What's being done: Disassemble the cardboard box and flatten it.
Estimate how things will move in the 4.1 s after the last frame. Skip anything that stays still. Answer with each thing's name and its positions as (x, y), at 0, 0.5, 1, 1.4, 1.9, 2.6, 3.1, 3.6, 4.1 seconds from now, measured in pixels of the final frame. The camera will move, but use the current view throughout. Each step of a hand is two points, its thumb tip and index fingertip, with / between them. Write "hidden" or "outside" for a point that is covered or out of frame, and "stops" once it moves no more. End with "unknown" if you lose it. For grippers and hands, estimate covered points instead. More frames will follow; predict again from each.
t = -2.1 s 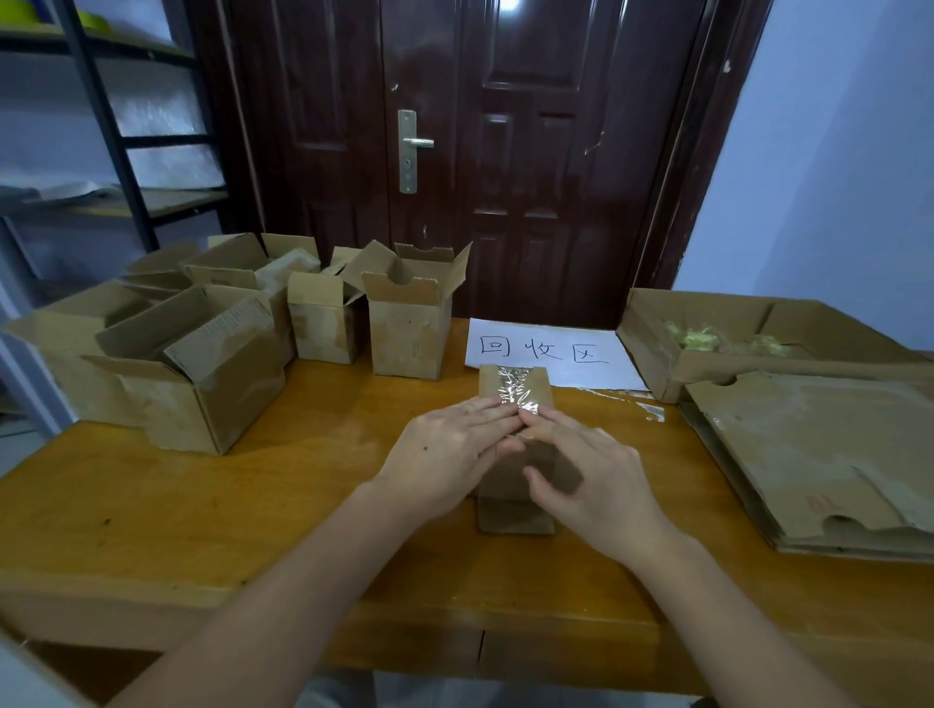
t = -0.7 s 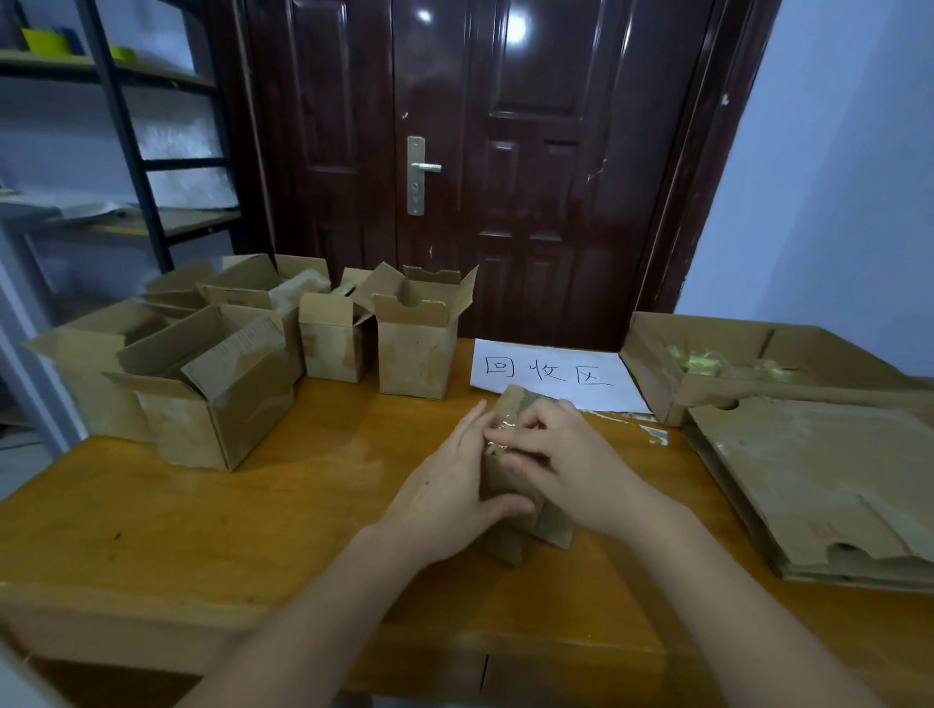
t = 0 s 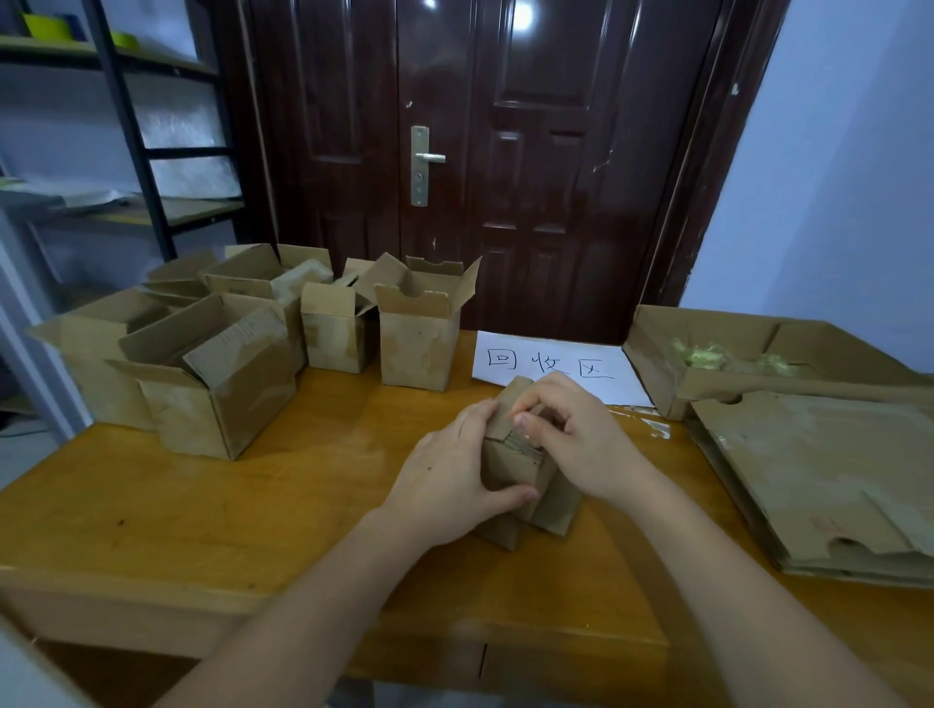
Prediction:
strip of clear packing tape: (517, 425) (517, 436) (531, 409) (514, 415) (527, 409) (519, 408) (546, 404) (540, 400) (560, 397)
left hand: (541, 485)/(498, 391) (547, 480)/(506, 394) (522, 479)/(503, 387) (518, 475)/(503, 380) stops
right hand: (518, 418)/(512, 421) (504, 428)/(498, 418) (545, 396)/(534, 394) (506, 408)/(511, 383) (530, 394)/(531, 403) (514, 397)/(514, 407) (522, 400)/(533, 385) (536, 395)/(534, 408) (574, 386)/(568, 398)

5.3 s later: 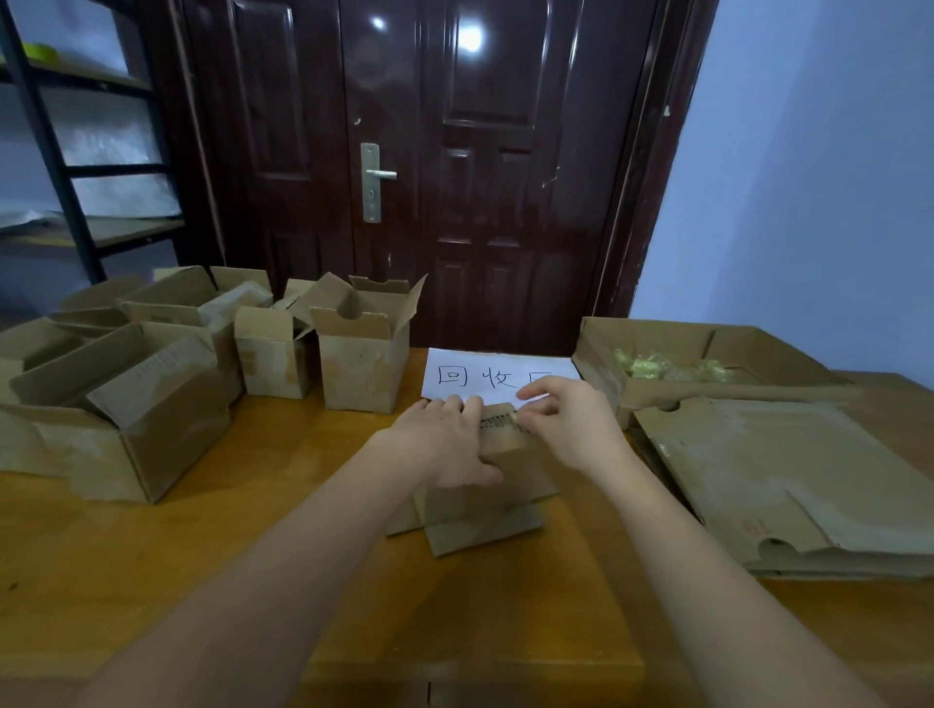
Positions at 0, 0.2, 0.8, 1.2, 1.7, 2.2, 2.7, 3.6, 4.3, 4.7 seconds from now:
strip of clear packing tape: (517, 415) (521, 420) (524, 417) (525, 420) (555, 419) (642, 361) (634, 366) hidden hidden hidden
left hand: (506, 470)/(473, 422) (518, 472)/(481, 413) (517, 472)/(482, 413) (516, 475)/(481, 414) (514, 478)/(485, 418) (519, 469)/(501, 401) (511, 438)/(494, 390) (479, 442)/(485, 393) (464, 462)/(463, 416) (462, 467)/(465, 412)
right hand: (519, 411)/(518, 400) (518, 417)/(516, 426) (542, 417)/(533, 422) (537, 412)/(529, 422) (574, 417)/(564, 413) (670, 364)/(648, 361) (660, 366)/(635, 359) (499, 440)/(492, 388) (508, 503)/(494, 473) (497, 460)/(490, 418)

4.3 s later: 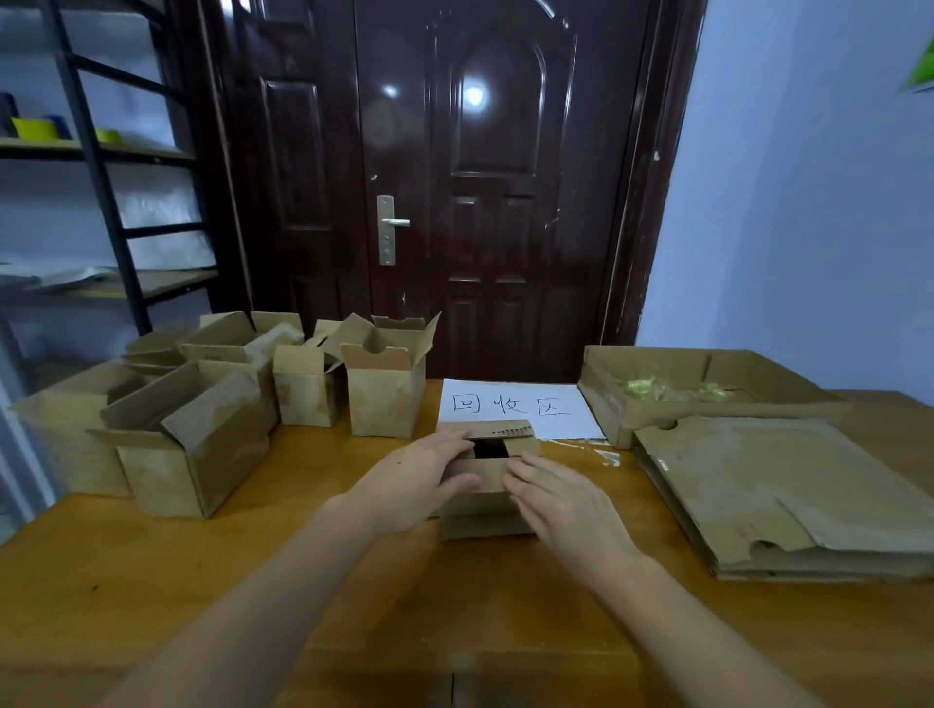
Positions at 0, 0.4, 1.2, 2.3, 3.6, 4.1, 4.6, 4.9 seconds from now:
small brown cardboard box: (487, 477) (486, 477) (493, 476) (489, 479) (499, 477) (504, 481) (532, 503) (546, 507)
left hand: (478, 475)/(476, 435) (476, 481)/(478, 432) (504, 483)/(472, 415) (456, 459)/(448, 414) (497, 469)/(467, 409) (511, 487)/(498, 412) (554, 524)/(560, 451) (562, 489)/(567, 453)
right hand: (519, 512)/(505, 485) (508, 473)/(500, 437) (505, 477)/(503, 422) (502, 489)/(506, 422) (525, 478)/(533, 433) (524, 440)/(549, 418) (555, 432)/(567, 401) (588, 453)/(579, 428)

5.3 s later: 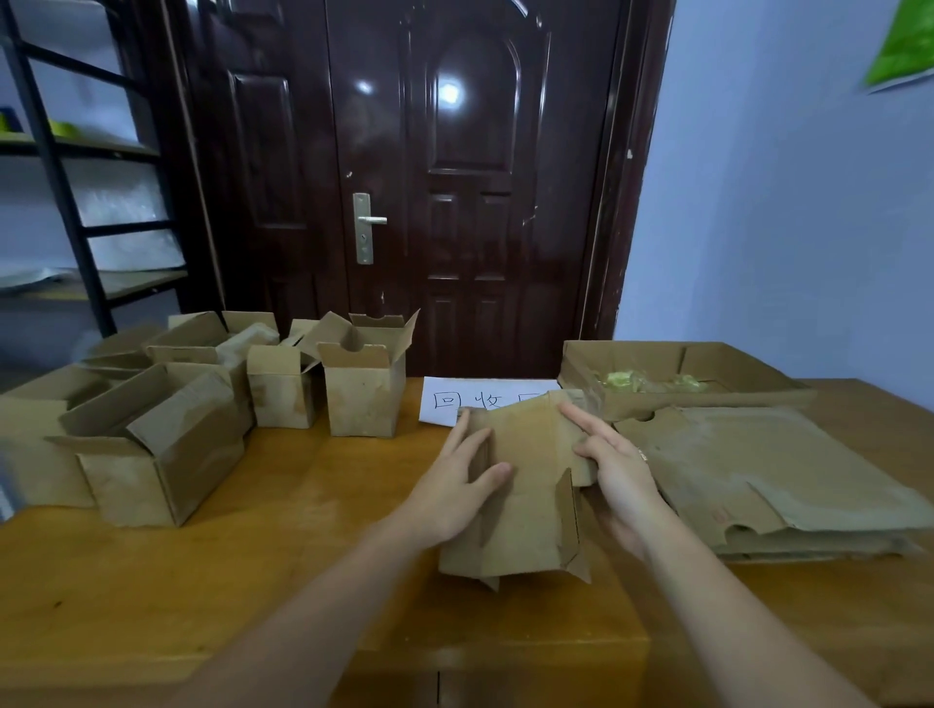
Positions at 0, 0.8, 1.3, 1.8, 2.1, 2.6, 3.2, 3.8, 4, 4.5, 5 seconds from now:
small brown cardboard box: (518, 489) (510, 497) (501, 525) (492, 526) (484, 517) (469, 504) (487, 485) (691, 436) (733, 448) (741, 474) (733, 474)
left hand: (511, 462)/(491, 423) (492, 480)/(477, 426) (505, 535)/(467, 474) (500, 535)/(468, 472) (490, 520)/(460, 490) (454, 533)/(434, 483) (477, 531)/(448, 459) (684, 467)/(634, 407) (736, 474)/(684, 424) (748, 505)/(701, 466) (720, 490)/(700, 463)
right hand: (580, 448)/(557, 407) (522, 517)/(529, 424) (523, 538)/(524, 462) (517, 534)/(512, 480) (493, 519)/(517, 479) (491, 514)/(522, 479) (503, 505)/(526, 462) (711, 432)/(727, 409) (766, 451)/(777, 431) (768, 482)/(766, 467) (757, 484)/(767, 466)

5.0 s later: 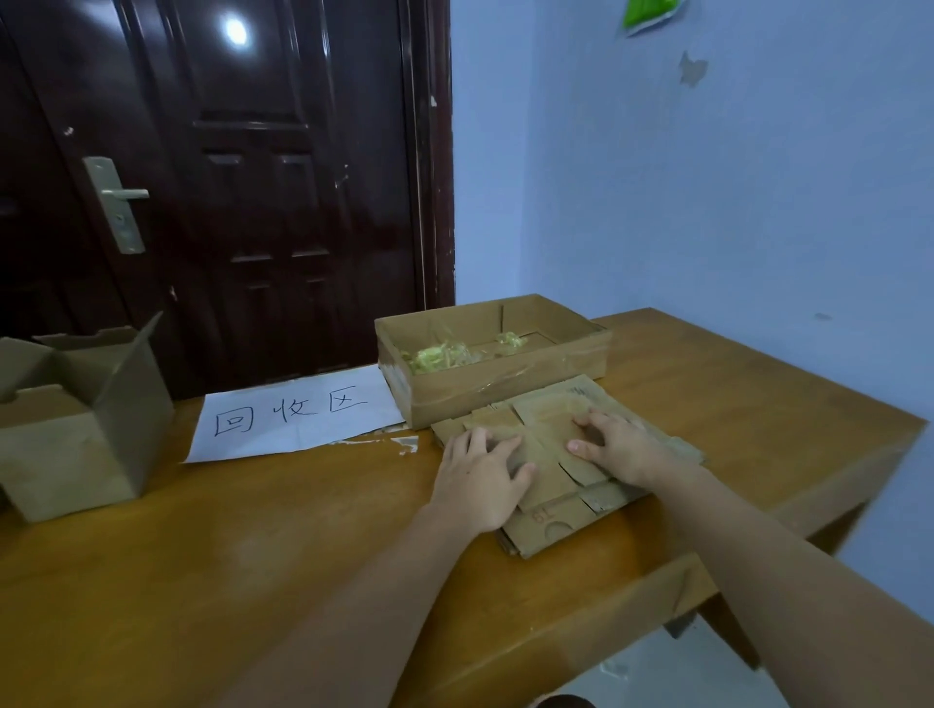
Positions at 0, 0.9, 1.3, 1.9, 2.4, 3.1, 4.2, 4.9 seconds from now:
open brown cardboard box with taped bottom: outside outside outside outside outside (198, 516) (235, 496) (205, 522)
left hand: (531, 459)/(515, 430) (78, 518)/(65, 444) outside outside outside (192, 499)/(182, 455) (166, 511)/(209, 471) (265, 486)/(251, 487)
right hand: (566, 440)/(576, 416) (75, 482)/(68, 405) outside outside outside (257, 510)/(218, 439) (295, 487)/(238, 438) (218, 543)/(255, 423)

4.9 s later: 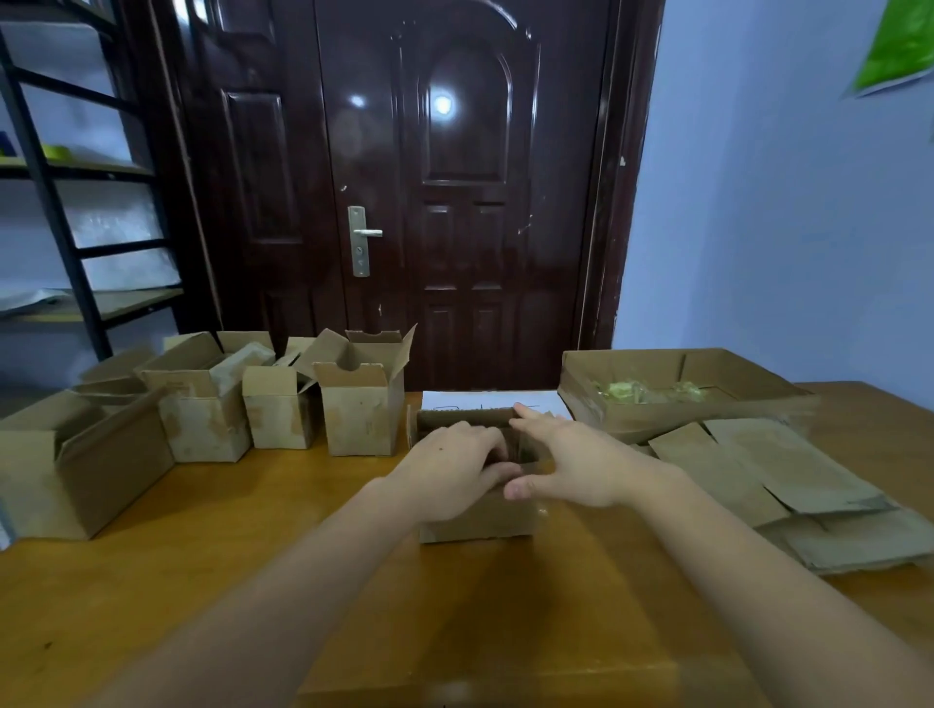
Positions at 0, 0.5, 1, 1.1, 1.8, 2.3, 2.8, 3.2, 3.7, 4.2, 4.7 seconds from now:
open brown cardboard box with taped bottom: (476, 477) (473, 474) (481, 479) (480, 479) (471, 463) (467, 460) (463, 456) (475, 433) (481, 460) (467, 487) (465, 499)
left hand: (520, 462)/(504, 461) (491, 481)/(450, 403) (481, 491)/(453, 422) (481, 491)/(453, 419) (460, 473)/(408, 420) (423, 511)/(365, 444) (438, 528)/(398, 431) (459, 506)/(410, 402) (459, 523)/(423, 416) (466, 484)/(416, 433) (435, 516)/(431, 456)
right hand: (502, 491)/(507, 415) (490, 509)/(499, 404) (485, 498)/(504, 418) (486, 497)/(502, 418) (493, 480)/(515, 442) (511, 500)/(556, 451) (488, 510)/(504, 428) (513, 457)/(534, 422) (556, 441)/(534, 444) (534, 433)/(519, 422) (510, 442)/(508, 422)

